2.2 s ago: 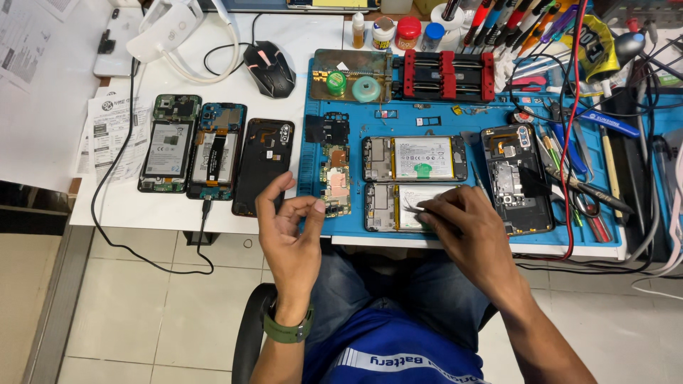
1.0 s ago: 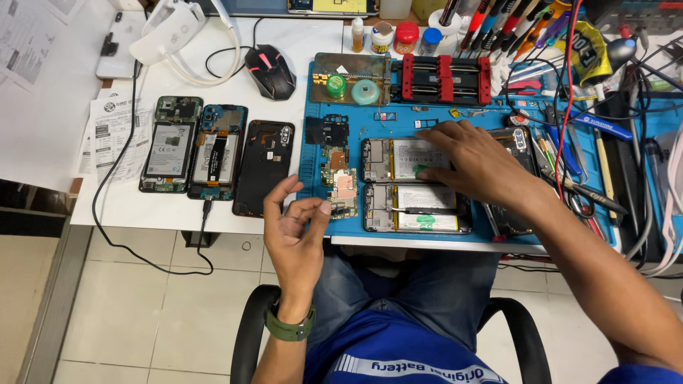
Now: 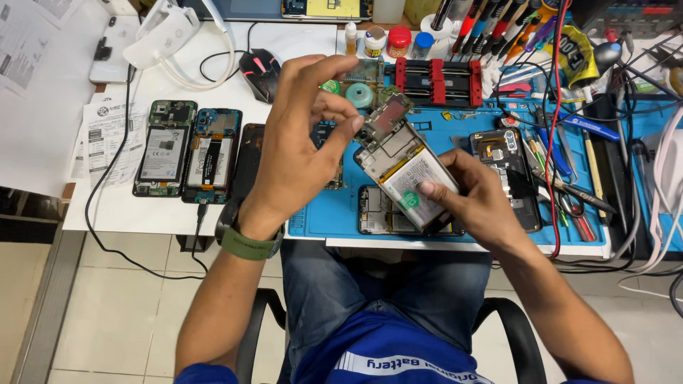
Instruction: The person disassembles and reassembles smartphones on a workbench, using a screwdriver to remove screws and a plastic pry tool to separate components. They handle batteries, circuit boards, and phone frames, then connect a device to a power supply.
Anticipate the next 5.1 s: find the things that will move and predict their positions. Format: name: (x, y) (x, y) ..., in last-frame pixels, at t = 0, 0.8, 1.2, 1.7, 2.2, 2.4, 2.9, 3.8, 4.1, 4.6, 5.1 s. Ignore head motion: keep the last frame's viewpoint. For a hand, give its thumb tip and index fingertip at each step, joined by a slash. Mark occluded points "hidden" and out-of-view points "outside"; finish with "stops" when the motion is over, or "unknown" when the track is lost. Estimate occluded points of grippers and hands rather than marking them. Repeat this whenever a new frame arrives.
phone frame with white battery and green sticker: (410, 178) (420, 186) (420, 186) (415, 187) (413, 185) (416, 184) (411, 208) (432, 215) (435, 221) (447, 194) (446, 213)
phone motherboard with pink shield: (385, 117) (409, 143) (410, 153) (404, 156) (404, 152) (409, 148) (413, 165) (435, 165) (435, 173) (452, 150) (448, 170)
left hand: (354, 115)/(350, 67) (384, 131)/(402, 88) (388, 143)/(414, 102) (379, 147)/(413, 108) (354, 149)/(409, 110) (382, 142)/(381, 113) (401, 203)/(397, 167) (398, 172)/(406, 155) (401, 177)/(399, 159) (419, 156)/(418, 132) (417, 180)/(408, 152)
right hand: (423, 187)/(431, 178) (431, 195)/(438, 187) (430, 196)/(439, 189) (424, 198)/(431, 189) (421, 196)/(428, 189) (423, 194)/(430, 189) (451, 187)/(447, 184) (473, 166)/(465, 148) (475, 170)/(468, 152) (488, 156)/(485, 130) (485, 167)/(478, 153)

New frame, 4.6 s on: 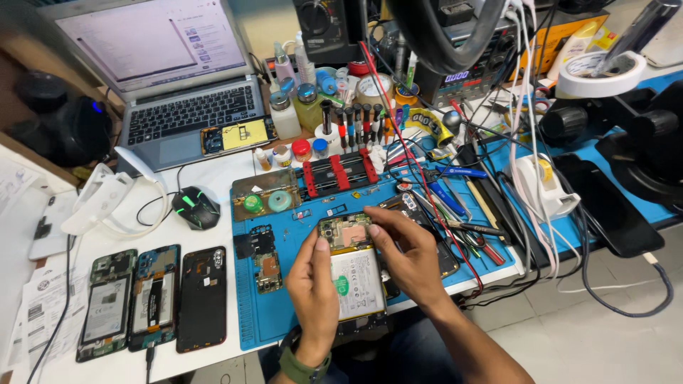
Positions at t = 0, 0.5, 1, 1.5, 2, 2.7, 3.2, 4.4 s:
phone frame with white battery and green sticker: (353, 271) (356, 288) (358, 298) (346, 317) (354, 324) (357, 311) (355, 311) outside
phone motherboard with pink shield: (348, 233) (348, 250) (352, 265) (339, 276) (345, 276) (349, 271) (347, 271) (352, 341)
left hand: (322, 246)/(322, 225) (326, 266)/(318, 243) (332, 285)/(321, 260) (315, 291)/(301, 274) (320, 286)/(345, 293) (318, 282)/(355, 267) (318, 281)/(354, 267) (322, 341)/(337, 321)
right hand: (373, 230)/(366, 211) (372, 241)/(364, 231) (373, 247)/(370, 249) (357, 255)/(357, 262) (361, 254)/(361, 261) (367, 249)/(365, 252) (365, 250)/(363, 252) (365, 324)/(360, 325)

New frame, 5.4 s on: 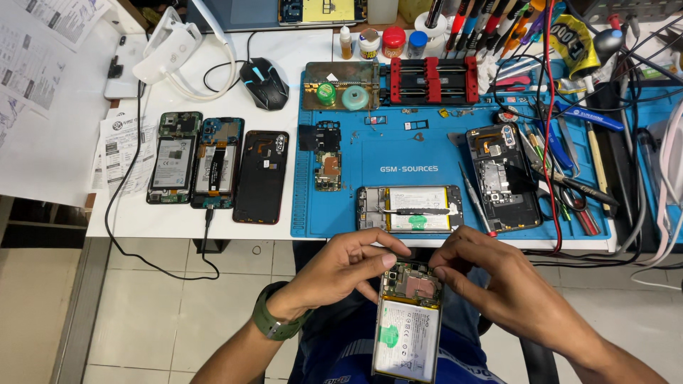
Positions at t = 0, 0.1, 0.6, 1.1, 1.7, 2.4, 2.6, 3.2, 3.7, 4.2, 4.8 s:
phone frame with white battery and green sticker: (409, 324) (409, 324) (408, 327) (404, 328) (406, 327) (401, 302) (399, 293) (411, 269) (417, 264) (415, 262) (407, 249)
phone motherboard with pink shield: (413, 284) (413, 283) (413, 285) (409, 285) (411, 284) (406, 268) (403, 259) (415, 242) (422, 230) (420, 230) (409, 213)
left hand: (392, 259)/(409, 255) (392, 261)/(410, 257) (392, 262)/(410, 260) (389, 262)/(405, 262) (387, 262)/(407, 260) (406, 270)/(388, 230) (405, 264)/(386, 227) (414, 247)/(397, 225) (396, 233)/(402, 209) (396, 230)/(400, 206) (384, 212)/(388, 190)
right hand: (438, 271)/(435, 274) (438, 276)/(435, 276) (438, 267)/(433, 275) (440, 276)/(427, 270) (429, 283)/(420, 269) (417, 263)/(411, 254) (413, 252)/(412, 246) (425, 227)/(421, 224) (430, 216)/(429, 212) (431, 216)/(430, 210) (431, 207)/(422, 191)

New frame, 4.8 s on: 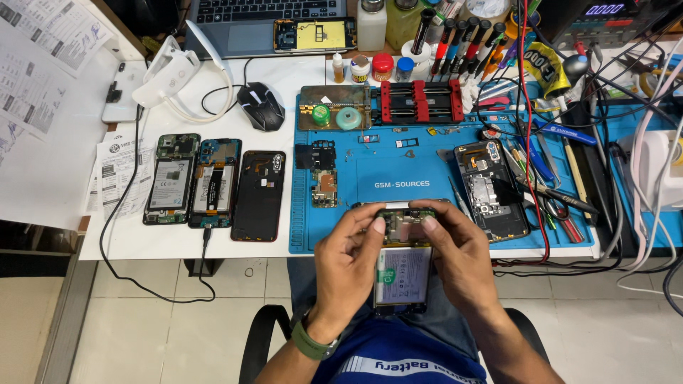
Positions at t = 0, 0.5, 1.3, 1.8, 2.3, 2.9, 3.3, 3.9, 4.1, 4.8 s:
phone frame with white battery and green sticker: (403, 262) (400, 246) (399, 251) (393, 245) (390, 261) stops
phone motherboard with pink shield: (404, 227) (400, 212) (401, 222) (394, 223) (388, 224) (391, 227) (393, 230) (392, 233) (393, 235) (397, 237)
left hand: (381, 227)/(383, 206) (394, 214)/(384, 193) (401, 221)/(392, 202) (397, 227)/(383, 209) (385, 224)/(374, 206) (389, 227)/(378, 209) (394, 231)/(382, 210) (395, 234)/(384, 215) (395, 236)/(385, 217) (399, 238)/(390, 219)
right hand: (424, 221)/(415, 207) (416, 232)/(410, 217) (419, 236)/(416, 230) (418, 227)/(420, 215) (425, 230)/(419, 217) (421, 236)/(418, 226) (422, 229)/(421, 229) (420, 229)/(420, 235) (419, 229)/(422, 239) (424, 232)/(427, 243)

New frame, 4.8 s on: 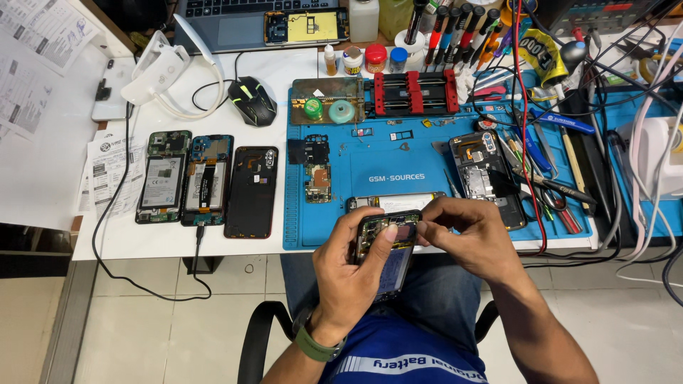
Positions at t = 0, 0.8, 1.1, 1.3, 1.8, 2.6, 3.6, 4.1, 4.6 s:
phone frame with white battery and green sticker: (386, 259) (393, 253) (392, 254) (392, 251) (390, 244) (397, 240) (389, 235) stops
phone motherboard with pink shield: (390, 231) (396, 220) (396, 224) (396, 221) (393, 209) (400, 210) (391, 200) (392, 200) (386, 202)
left hand: (391, 232)/(382, 213) (393, 221)/(386, 202) (398, 228)/(389, 202) (395, 225)/(389, 199) (386, 217)/(373, 177) (387, 225)/(370, 181) (366, 221)/(358, 181) (367, 218)/(359, 180) (365, 221)/(353, 187)
right hand: (417, 225)/(421, 237) (397, 217)/(398, 205) (397, 213)/(399, 213) (398, 209)/(400, 208) (412, 214)/(411, 213) (418, 215)/(417, 212) (410, 205)/(414, 206) (409, 206)/(415, 208) (408, 211)/(405, 206)

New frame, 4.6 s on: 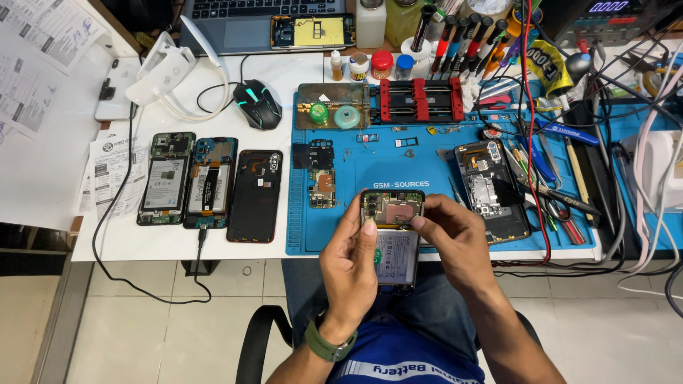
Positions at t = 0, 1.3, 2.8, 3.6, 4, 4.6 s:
phone frame with white battery and green sticker: (392, 244) (393, 243) (389, 241) (392, 211) (375, 197) (381, 185)
phone motherboard with pink shield: (393, 209) (396, 212) (390, 215) (389, 168) (364, 153) (368, 144)
left hand: (372, 227)/(360, 193) (380, 231)/(366, 195) (377, 210)/(375, 197) (377, 212)/(392, 187) (343, 178)/(396, 166) (338, 169)/(391, 151)
right hand: (414, 219)/(411, 213) (406, 232)/(408, 212) (394, 230)/(401, 208) (416, 189)/(426, 158) (401, 264)/(408, 234) (606, 278)/(613, 277)

